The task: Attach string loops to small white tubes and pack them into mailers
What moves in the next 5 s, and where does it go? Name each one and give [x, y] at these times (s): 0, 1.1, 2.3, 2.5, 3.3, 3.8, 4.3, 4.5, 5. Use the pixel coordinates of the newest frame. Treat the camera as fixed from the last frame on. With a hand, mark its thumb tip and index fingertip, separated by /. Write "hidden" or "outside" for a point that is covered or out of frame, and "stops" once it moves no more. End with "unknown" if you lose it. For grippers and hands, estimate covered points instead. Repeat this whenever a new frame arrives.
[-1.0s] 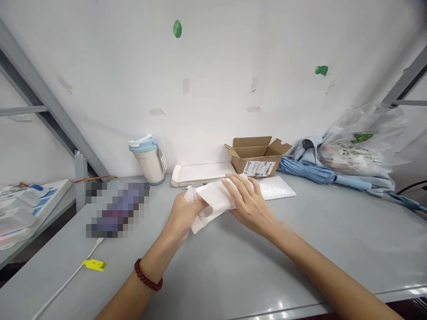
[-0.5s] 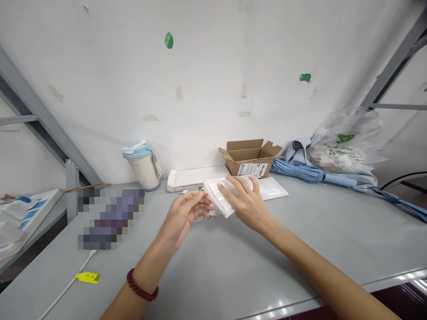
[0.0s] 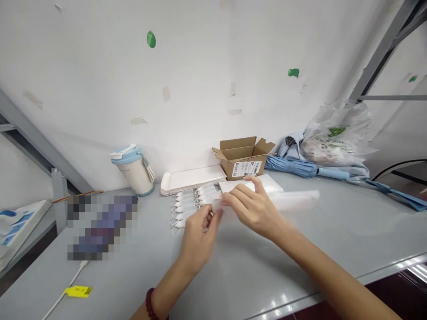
white bubble mailer: [267, 203] [271, 217] [269, 220] [269, 218] [269, 217] [273, 217] stops
left hand: [221, 212]/[221, 221] [246, 248]/[252, 238] [248, 247]/[251, 241] [248, 247]/[251, 240] [247, 244]/[250, 237] [242, 237]/[247, 236] [189, 183]/[191, 184] [186, 183]/[187, 184] [182, 180]/[184, 181]
right hand: [230, 198]/[227, 203] [240, 203]/[243, 209] [255, 205]/[254, 208] [254, 202]/[252, 207] [246, 193]/[252, 198] [241, 187]/[247, 197] [241, 186]/[249, 195] stops

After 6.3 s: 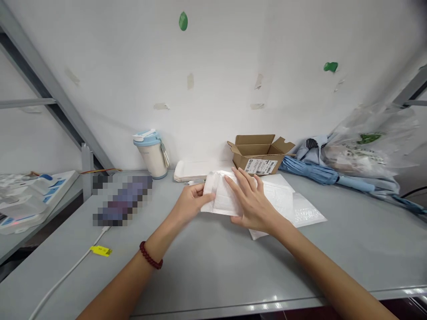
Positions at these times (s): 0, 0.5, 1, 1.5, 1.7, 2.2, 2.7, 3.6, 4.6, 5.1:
white bubble mailer: [247, 197] [248, 193] [264, 185] [262, 186] [262, 188] [260, 191] [254, 194] [251, 195] [253, 193] [249, 198]
small white tube with string loop: [196, 202] [196, 202] [196, 202] [196, 202] [196, 202] [199, 185] [219, 192] hidden hidden hidden
small white tube with string loop: [197, 209] [197, 209] [197, 209] [197, 209] [197, 209] [197, 209] [197, 209] [211, 196] hidden hidden
small white tube with string loop: [196, 196] [196, 196] [196, 196] [196, 196] [196, 196] [196, 196] hidden hidden [196, 191] [213, 199]
left hand: [219, 193]/[220, 189] [216, 191]/[213, 200] [183, 203]/[184, 206] [183, 210]/[184, 211] [183, 209]/[185, 212] [190, 185]/[189, 190] [209, 194]/[213, 192] [203, 196]/[205, 198] [187, 193]/[185, 197] [209, 199]/[208, 202]
right hand: [231, 212]/[226, 178] [236, 200]/[229, 181] [247, 185]/[243, 172] [245, 187]/[241, 174] [245, 187]/[241, 174] [242, 192]/[236, 179] [236, 198]/[227, 184] [236, 198]/[227, 185] [235, 199]/[229, 182] [233, 206]/[224, 189]

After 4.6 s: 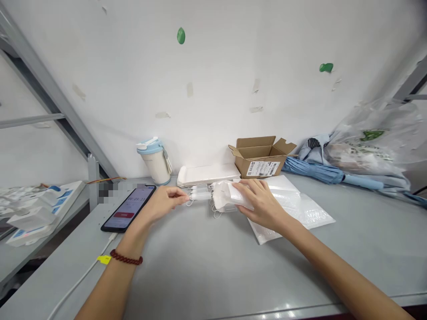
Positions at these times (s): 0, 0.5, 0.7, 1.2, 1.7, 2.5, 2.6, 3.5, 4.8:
white bubble mailer: [257, 196] [251, 202] [251, 204] [241, 209] [236, 206] [238, 211] [237, 211] [262, 199] [280, 187]
small white tube with string loop: [199, 196] [217, 203] hidden hidden hidden hidden hidden hidden hidden
left hand: [191, 199]/[189, 203] [213, 204]/[213, 207] [223, 210]/[224, 214] [222, 208]/[222, 209] [216, 205]/[205, 201] [224, 210]/[223, 198] [223, 207]/[222, 195] [221, 206]/[228, 196] [215, 177]/[216, 177]
right hand: [240, 203]/[232, 186] [237, 210]/[227, 194] [237, 212]/[225, 198] [236, 219]/[224, 197] [240, 212]/[226, 193] [239, 214]/[218, 198] [237, 213]/[217, 199] [243, 199]/[236, 202] [260, 193]/[258, 183]

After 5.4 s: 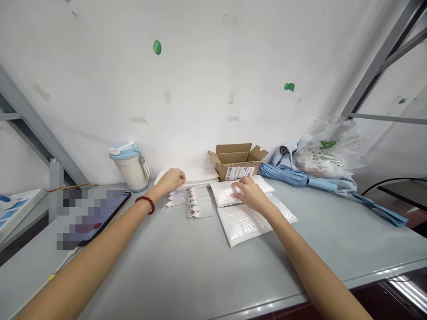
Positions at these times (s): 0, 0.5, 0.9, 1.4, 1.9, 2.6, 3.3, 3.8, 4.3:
white bubble mailer: [189, 176] [194, 186] [210, 195] [217, 194] [221, 207] [234, 193] [227, 202] [231, 194] [226, 201]
small white tube with string loop: hidden hidden hidden hidden [171, 201] [176, 203] [193, 199] hidden hidden
small white tube with string loop: hidden hidden hidden hidden [176, 196] [176, 196] [177, 197] [178, 197] [190, 204]
left hand: [183, 179]/[184, 182] [175, 196]/[180, 193] [197, 219]/[210, 211] [178, 197]/[173, 184] [196, 212]/[191, 219] [166, 207]/[168, 211] [182, 199]/[187, 197] [169, 202]/[170, 204] [180, 204]/[183, 207]
right hand: [233, 193]/[232, 187] [239, 181]/[233, 177] [207, 216]/[207, 185] [217, 211]/[213, 181] [209, 222]/[196, 199] [222, 197]/[216, 185] [217, 206]/[208, 192] [220, 199]/[215, 187] [216, 206]/[207, 195]

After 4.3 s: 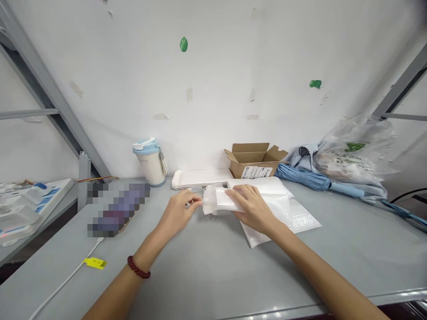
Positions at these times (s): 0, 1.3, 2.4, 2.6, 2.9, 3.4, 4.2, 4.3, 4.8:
white bubble mailer: [246, 201] [251, 197] [234, 211] [236, 212] [246, 211] [243, 198] [255, 207] [274, 206] [294, 215]
left hand: [201, 201]/[202, 204] [186, 190]/[188, 193] [215, 209]/[213, 206] [219, 215]/[214, 217] [216, 212]/[213, 215] [211, 200]/[211, 196] [218, 214]/[229, 203] [222, 210]/[231, 206] [249, 217]/[250, 226]
right hand: [235, 206]/[226, 194] [238, 201]/[231, 187] [231, 217]/[222, 200] [227, 220]/[215, 205] [223, 219]/[207, 210] [240, 203]/[224, 190] [237, 203]/[230, 207] [240, 200]/[235, 202] [244, 197]/[250, 203]

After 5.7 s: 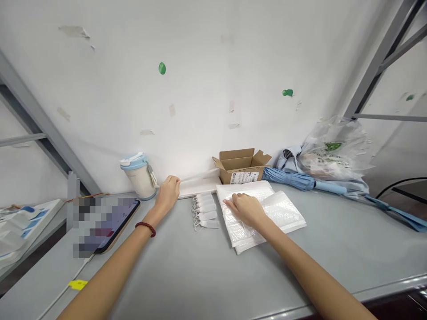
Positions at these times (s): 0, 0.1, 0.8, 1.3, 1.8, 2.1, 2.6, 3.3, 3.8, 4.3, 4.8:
white bubble mailer: [191, 181] [189, 181] [218, 189] [233, 211] [253, 198] [260, 198] [266, 207] [244, 208] [248, 204] [244, 207] [242, 207]
small white tube with string loop: [207, 216] [207, 216] [207, 216] [207, 216] [207, 216] [207, 216] [203, 219] [206, 205] hidden hidden hidden
small white tube with string loop: [209, 223] [209, 223] [209, 223] [209, 223] [209, 223] [209, 223] [209, 223] [209, 223] [210, 231] [197, 204] hidden
left hand: [179, 182]/[181, 184] [174, 183]/[177, 185] [189, 204]/[190, 196] [201, 211]/[204, 204] [192, 205]/[192, 211] [197, 221]/[198, 217] [198, 214]/[197, 219] [194, 207]/[200, 201] [202, 235]/[201, 239] [188, 208]/[188, 211] [190, 206]/[195, 205]
right hand: [226, 200]/[234, 205] [226, 198]/[233, 200] [231, 201]/[216, 191] [217, 228]/[206, 196] [234, 198]/[226, 182] [239, 192]/[233, 179] [236, 201]/[225, 189] [224, 211]/[216, 197] [228, 202]/[222, 190] [227, 207]/[218, 196] [225, 207]/[216, 196]

